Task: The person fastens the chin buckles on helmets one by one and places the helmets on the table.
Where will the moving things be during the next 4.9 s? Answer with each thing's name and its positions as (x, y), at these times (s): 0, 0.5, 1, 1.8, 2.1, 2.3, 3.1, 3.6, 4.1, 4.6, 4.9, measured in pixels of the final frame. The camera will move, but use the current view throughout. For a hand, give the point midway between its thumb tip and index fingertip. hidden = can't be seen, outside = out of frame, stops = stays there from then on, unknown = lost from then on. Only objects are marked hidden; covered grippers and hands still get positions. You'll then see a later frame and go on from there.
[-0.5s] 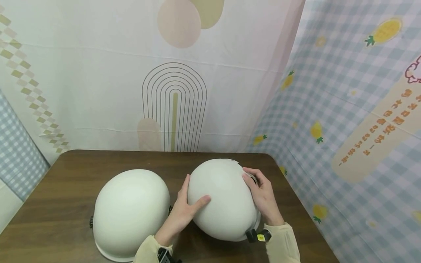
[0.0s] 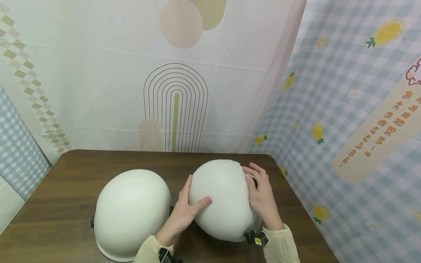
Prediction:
white helmet: (224, 200) (223, 201) (224, 200) (222, 204) (222, 205) (222, 204) (222, 208) (222, 208) stops
right hand: (246, 172) (239, 173) (238, 176) (240, 177) (240, 177) (240, 177) (241, 177) (242, 179) (243, 180) stops

